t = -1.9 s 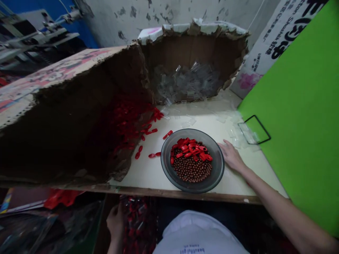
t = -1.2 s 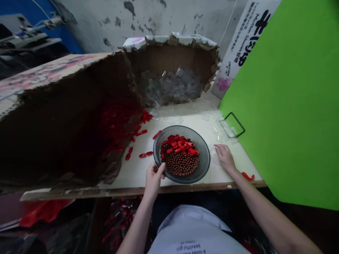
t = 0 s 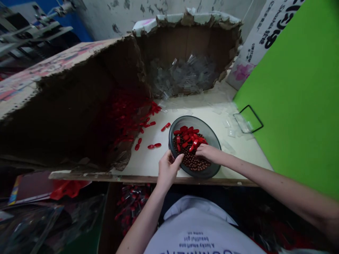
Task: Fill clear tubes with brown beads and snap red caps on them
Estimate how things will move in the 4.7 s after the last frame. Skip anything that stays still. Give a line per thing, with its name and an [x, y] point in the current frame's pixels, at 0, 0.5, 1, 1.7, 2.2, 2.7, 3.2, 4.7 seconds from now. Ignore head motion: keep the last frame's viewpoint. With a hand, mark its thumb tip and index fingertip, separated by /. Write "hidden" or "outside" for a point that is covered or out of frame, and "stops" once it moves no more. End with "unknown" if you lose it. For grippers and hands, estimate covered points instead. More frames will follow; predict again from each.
gray bowl of beads and caps: [195, 147] [193, 148] [187, 149] [195, 148] [187, 151] stops
clear plastic tube: [195, 154] [183, 160] [186, 148] [185, 148] [185, 148] [180, 141] [180, 143] [172, 158]
left hand: [183, 154]/[177, 160] [178, 158]/[174, 163] [168, 161]/[164, 166] [181, 156]/[175, 162] [166, 161]/[160, 162] [183, 149]/[181, 140] [183, 151]/[181, 145] [174, 162]/[173, 157]
right hand: [198, 155]/[197, 158] [185, 161]/[183, 157] [187, 157]/[186, 150] [191, 164]/[189, 164] [186, 152]/[187, 145] [185, 143]/[182, 130] [188, 144]/[181, 133] [188, 152]/[188, 149]

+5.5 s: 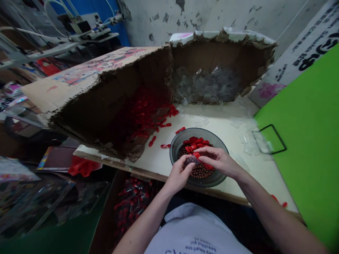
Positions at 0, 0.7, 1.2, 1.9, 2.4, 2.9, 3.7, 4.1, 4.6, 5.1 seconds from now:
gray bowl of beads and caps: [199, 157] [199, 157] [199, 157] [199, 157] [199, 157] [199, 157] [202, 155] [206, 154] [210, 153] [212, 154]
clear plastic tube: [191, 162] [186, 157] [202, 171] [158, 165] [163, 165] hidden hidden hidden hidden hidden
red plastic cap: [197, 155] [191, 151] [207, 166] [162, 161] [168, 161] hidden hidden hidden hidden hidden
clear plastic tube: hidden hidden hidden hidden [239, 171] [241, 167] hidden hidden hidden [198, 157]
left hand: [195, 163]/[196, 159] [192, 156]/[192, 158] [205, 167]/[203, 169] [163, 166]/[162, 164] [162, 171]/[163, 159] [124, 196]/[121, 197] [183, 158]/[177, 161] [190, 157]/[183, 159] [195, 150]/[186, 157] [195, 155]/[188, 162]
right hand: [200, 158]/[195, 153] [197, 157]/[192, 149] [205, 136]/[184, 138] [235, 142]/[222, 141] [239, 162]/[240, 161] [236, 170]/[244, 163] [209, 167]/[209, 164] [212, 154]/[208, 155] [209, 165]/[208, 168] [194, 163]/[192, 159]

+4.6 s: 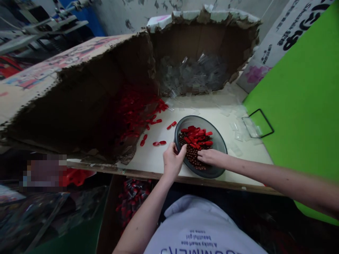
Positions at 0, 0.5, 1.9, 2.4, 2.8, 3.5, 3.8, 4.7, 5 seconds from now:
gray bowl of beads and caps: [201, 147] [202, 148] [191, 152] stops
clear plastic tube: hidden [189, 152] [188, 141] [190, 141] [189, 142] [186, 142] [187, 143] [178, 145] [178, 146]
left hand: [185, 145]/[177, 154] [186, 151]/[179, 158] [193, 146]/[189, 137] [193, 150]/[191, 137] [192, 149]/[190, 138] [188, 151]/[189, 138] [189, 151]/[190, 137] [181, 152]/[180, 140] [181, 148]/[181, 143]
right hand: [202, 157]/[201, 160] [186, 158]/[184, 154] [199, 144]/[196, 143] [199, 146]/[195, 145] [199, 146]/[195, 145] [199, 146]/[196, 145] [199, 146]/[196, 145] [189, 151]/[188, 146] [192, 147]/[191, 146]

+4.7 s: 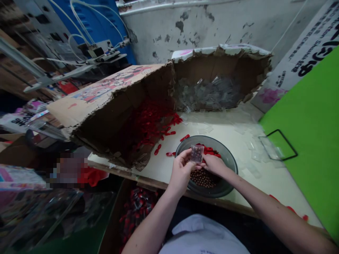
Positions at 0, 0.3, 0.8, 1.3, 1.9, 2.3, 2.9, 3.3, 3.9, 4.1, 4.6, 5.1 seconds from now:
clear plastic tube: [197, 155] [196, 156] [197, 165] [203, 168] [202, 166] [208, 166] [181, 160] [189, 163] [201, 166] [207, 169] [207, 165] [205, 164]
red plastic cap: hidden hidden [214, 156] [216, 154] [207, 163] hidden hidden hidden hidden hidden hidden hidden
red plastic cap: hidden hidden hidden hidden hidden hidden hidden [198, 152] [216, 156] [220, 153] [212, 158] [218, 161]
left hand: [199, 161]/[197, 151] [198, 158]/[197, 154] [202, 166]/[199, 165] [205, 167]/[202, 167] [209, 166]/[208, 164] [212, 168]/[211, 164] [183, 163]/[182, 159] [192, 164]/[192, 161] [203, 167]/[203, 164] [210, 169]/[209, 167] [211, 167]/[210, 164] [207, 166]/[207, 162]
right hand: [202, 165]/[201, 159] [206, 161]/[205, 160] [215, 152]/[210, 149] [221, 153]/[221, 150] [212, 161]/[211, 159] [217, 153]/[214, 159] [197, 154]/[201, 151] [198, 153]/[200, 148] [220, 150]/[223, 148] [225, 152]/[232, 149] [219, 161]/[215, 154] [219, 160]/[216, 152]

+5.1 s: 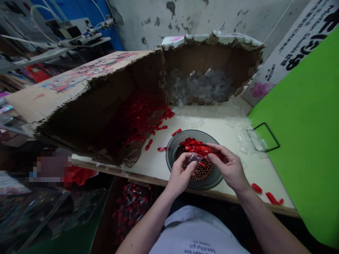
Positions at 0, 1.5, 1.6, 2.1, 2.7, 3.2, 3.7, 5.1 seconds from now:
clear plastic tube: [194, 159] [188, 166] [188, 166] [190, 162] [204, 181] [180, 180] hidden hidden
red plastic cap: [207, 156] [196, 162] [196, 160] [195, 156] [209, 179] [185, 176] hidden hidden
left hand: [197, 161]/[197, 157] [195, 166]/[196, 165] [193, 164]/[195, 164] [193, 159]/[194, 160] [205, 170]/[201, 184] [178, 169]/[178, 182] [127, 192]/[125, 193] [184, 159]/[179, 165]
right hand: [208, 155]/[205, 147] [198, 160]/[198, 162] [200, 157]/[197, 157] [205, 159]/[198, 150] [206, 147]/[190, 147] [218, 150]/[205, 149] [225, 161]/[225, 157] [203, 171]/[211, 167]

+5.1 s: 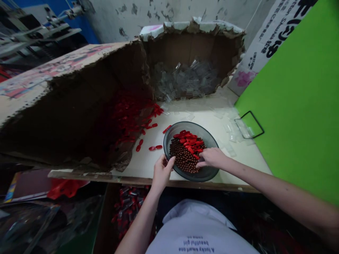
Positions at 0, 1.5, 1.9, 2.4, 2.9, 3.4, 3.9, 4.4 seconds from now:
gray bowl of beads and caps: [191, 151] [196, 150] [197, 151] [189, 155] stops
clear plastic tube: hidden hidden [192, 163] [184, 157] [190, 147] [186, 148] [163, 150] [170, 156]
left hand: [175, 157]/[171, 164] [180, 155]/[175, 161] [186, 159]/[179, 165] [169, 165]/[165, 171] [168, 164]/[164, 171] [164, 158]/[164, 151] [169, 152]/[170, 149] [174, 159]/[174, 153]
right hand: [196, 165]/[204, 161] [201, 152]/[201, 155] [189, 167]/[187, 167] [185, 162]/[182, 156] [191, 154]/[188, 145] [189, 154]/[185, 142] [193, 147]/[189, 143] [189, 153]/[188, 151]

